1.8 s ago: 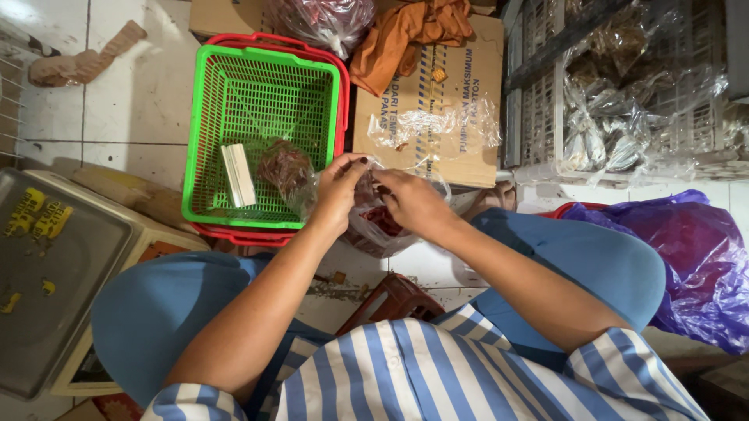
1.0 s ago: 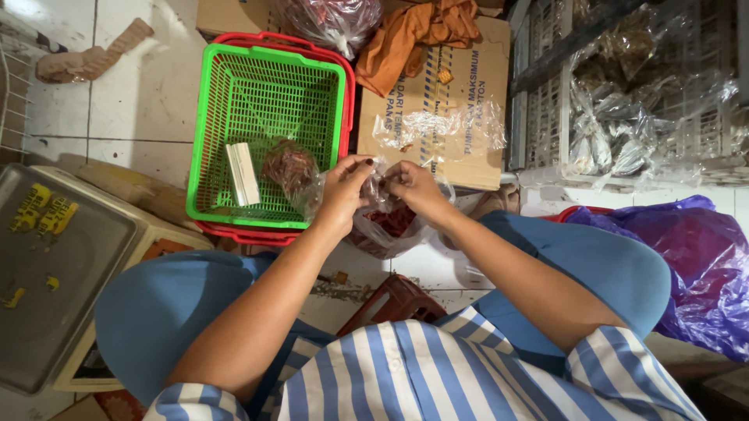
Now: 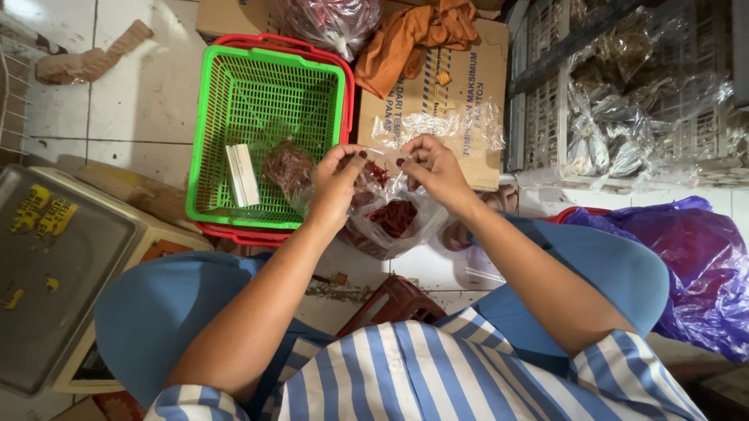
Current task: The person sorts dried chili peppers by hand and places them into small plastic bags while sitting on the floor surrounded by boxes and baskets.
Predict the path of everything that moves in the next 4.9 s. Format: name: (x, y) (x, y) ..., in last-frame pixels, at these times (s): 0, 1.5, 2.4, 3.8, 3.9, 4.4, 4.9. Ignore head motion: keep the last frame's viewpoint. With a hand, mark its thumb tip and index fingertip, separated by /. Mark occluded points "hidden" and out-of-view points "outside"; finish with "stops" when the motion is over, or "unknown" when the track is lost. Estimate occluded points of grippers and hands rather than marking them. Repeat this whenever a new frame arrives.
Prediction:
small clear bag filled with dried chilies: (378, 175) (312, 89) (300, 135) stops
small clear plastic bag: (438, 127) (438, 127) (438, 127) (371, 159) (375, 152) (391, 140) (352, 175)
left hand: (364, 155)/(367, 150) (310, 128)/(306, 107) (385, 193)/(382, 181) (331, 134)/(333, 128) (320, 129)/(321, 123) (313, 128)/(287, 101) (403, 191)/(405, 181)
right hand: (402, 166)/(406, 153) (403, 173)/(398, 163) (404, 200)/(395, 171) (433, 173)/(431, 171) (450, 162)/(447, 155) (469, 133)/(471, 136) (403, 173)/(410, 187)

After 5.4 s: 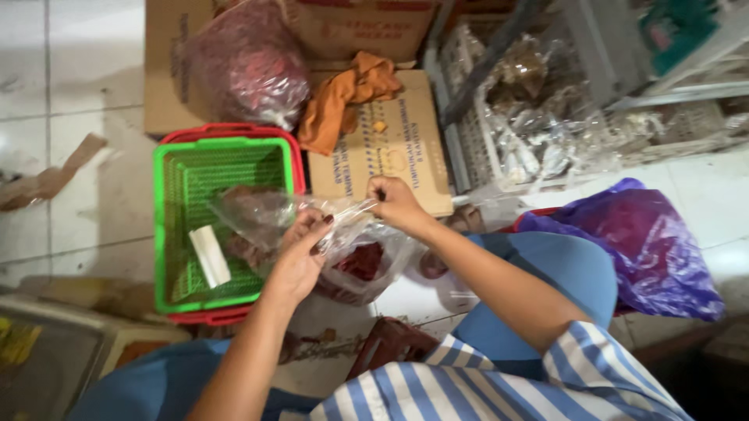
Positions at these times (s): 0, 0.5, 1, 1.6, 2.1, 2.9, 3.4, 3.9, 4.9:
small clear plastic bag: (293, 219) (326, 218) (327, 222) (287, 223) (297, 227) (308, 220) (302, 221) (241, 175) (267, 216)
open translucent white bag of dried chilies: (360, 262) (360, 262) (360, 262) (364, 262) (364, 260) (372, 274) (379, 277) (384, 199) (357, 192)
left hand: (326, 222)/(322, 218) (322, 221)/(327, 209) (341, 232)/(340, 218) (336, 242)/(331, 238) (354, 253)/(331, 250) (347, 278)/(332, 254) (344, 244)/(342, 242) (304, 178)/(312, 180) (299, 160)/(310, 167)
right hand: (368, 207)/(376, 205) (355, 209)/(345, 209) (360, 205)/(362, 198) (391, 244)/(417, 225) (388, 251)/(389, 248) (398, 259)/(396, 262) (408, 243)/(406, 244) (445, 154)/(435, 149) (394, 174)/(387, 172)

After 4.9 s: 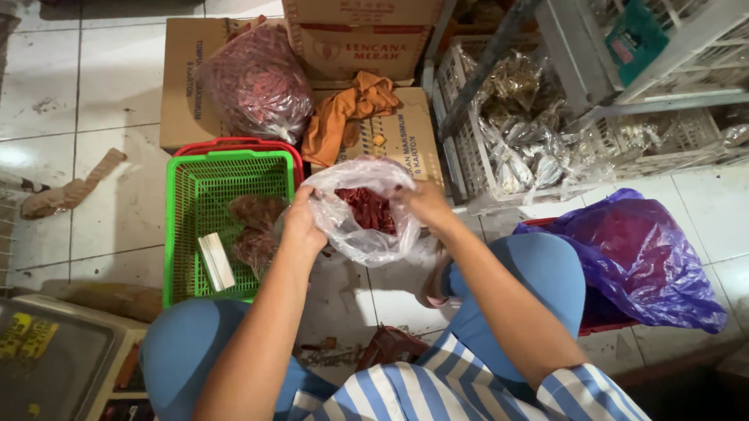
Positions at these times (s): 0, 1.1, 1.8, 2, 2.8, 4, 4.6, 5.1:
small clear plastic bag: (281, 232) (265, 227) (240, 216) (246, 209) (271, 192) (231, 186) (237, 179) (267, 233)
open translucent white bag of dried chilies: (364, 210) (350, 183) (328, 167) (337, 171) (333, 157) (291, 151) (295, 151) (320, 178)
left hand: (312, 181)/(322, 187) (288, 171)/(301, 173) (265, 163)/(276, 168) (282, 165)/(288, 177) (295, 163)/(301, 169) (273, 172)/(275, 165) (277, 164)/(277, 159) (296, 176)/(300, 172)
right hand: (398, 195)/(392, 193) (398, 136)/(391, 139) (377, 106)/(363, 111) (374, 116)/(368, 121) (365, 113)/(366, 86) (292, 175)/(279, 135) (300, 176)/(290, 141) (336, 196)/(325, 168)

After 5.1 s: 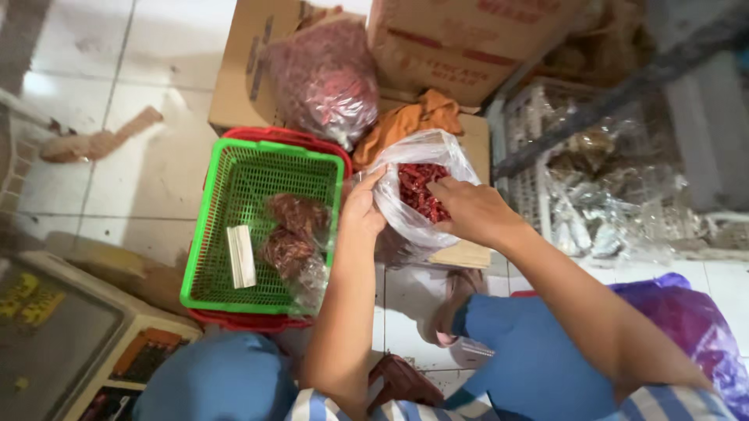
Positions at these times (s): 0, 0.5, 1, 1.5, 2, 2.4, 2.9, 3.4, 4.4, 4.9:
small clear plastic bag: (330, 222) (323, 212) (322, 206) (336, 198) (328, 206) (316, 204) (322, 211) (318, 189) (351, 191) (311, 179)
open translucent white bag of dried chilies: (421, 193) (414, 205) (426, 215) (432, 219) (432, 213) (432, 211) (459, 227) (439, 236) (437, 244) (431, 239)
left hand: (383, 168)/(389, 161) (385, 212)/(386, 209) (412, 191)/(373, 158) (389, 182)/(400, 182) (378, 186)/(387, 190) (364, 168)/(375, 169) (414, 197)/(386, 164) (387, 178)/(380, 187) (415, 222)/(407, 192) (384, 193)/(375, 191)
right hand: (438, 229)/(433, 186) (441, 225)/(464, 181) (445, 235)/(470, 182) (483, 208)/(481, 191) (504, 176)/(488, 172) (490, 177)/(488, 166) (436, 292)/(439, 233) (452, 318)/(445, 311) (479, 185)/(472, 182) (461, 210)/(465, 175)

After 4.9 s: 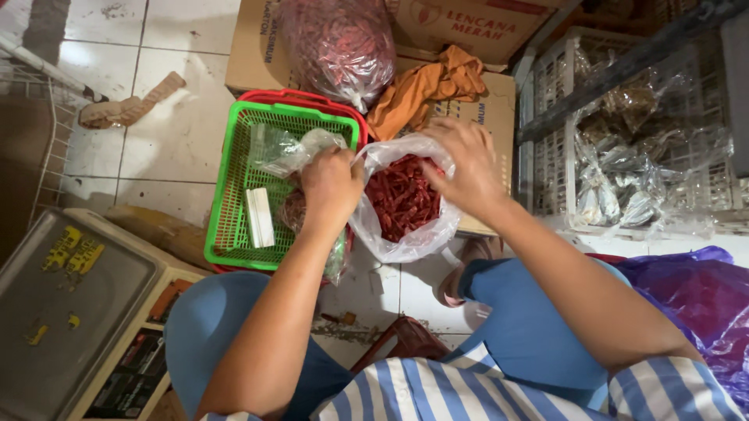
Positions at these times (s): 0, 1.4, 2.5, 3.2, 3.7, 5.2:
small clear plastic bag: (295, 152) (279, 139) (347, 101) (370, 118) (367, 125) (335, 160)
open translucent white bag of dried chilies: (404, 198) (390, 200) (408, 219) stops
left hand: (359, 161)/(352, 161) (344, 145)/(339, 120) (354, 133)/(355, 114) (364, 134)/(357, 115) (369, 145)/(355, 113) (392, 165)/(387, 162)
right hand: (426, 167)/(425, 135) (395, 238)/(367, 179) (399, 214)/(380, 194) (418, 200)/(403, 172) (412, 185)/(407, 158) (407, 198)/(395, 176)

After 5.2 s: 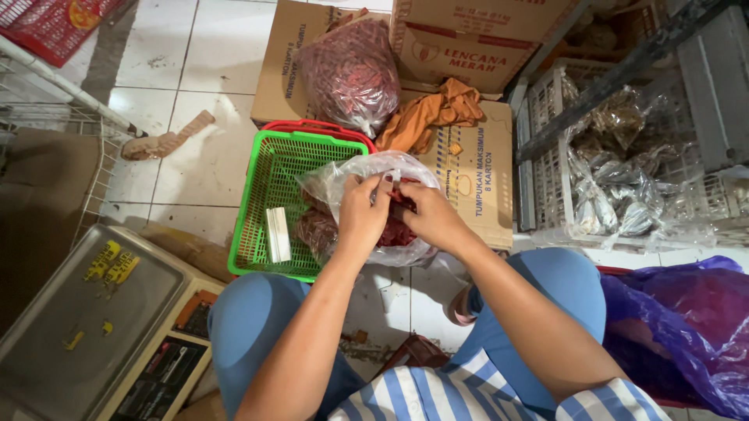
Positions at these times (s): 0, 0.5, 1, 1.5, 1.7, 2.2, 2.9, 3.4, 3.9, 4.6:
small clear plastic bag: (337, 181) (346, 177) (348, 169) (335, 175) (337, 175) (343, 182) (375, 183) (387, 183) (386, 181) (397, 184)
left hand: (388, 183)/(384, 181) (411, 196)/(401, 178) (405, 200)/(392, 170) (399, 193)/(387, 165) (388, 194)/(387, 168) (376, 183)/(380, 172) (363, 177)/(364, 165) (382, 189)/(370, 161) (377, 186)/(368, 166) (389, 188)/(391, 178)
right hand: (403, 212)/(391, 193) (406, 205)/(400, 191) (407, 211)/(391, 185) (408, 216)/(390, 174) (404, 205)/(395, 174) (400, 196)/(396, 178) (404, 193)/(400, 181) (409, 188)/(408, 177) (385, 212)/(404, 150) (403, 192)/(409, 176)

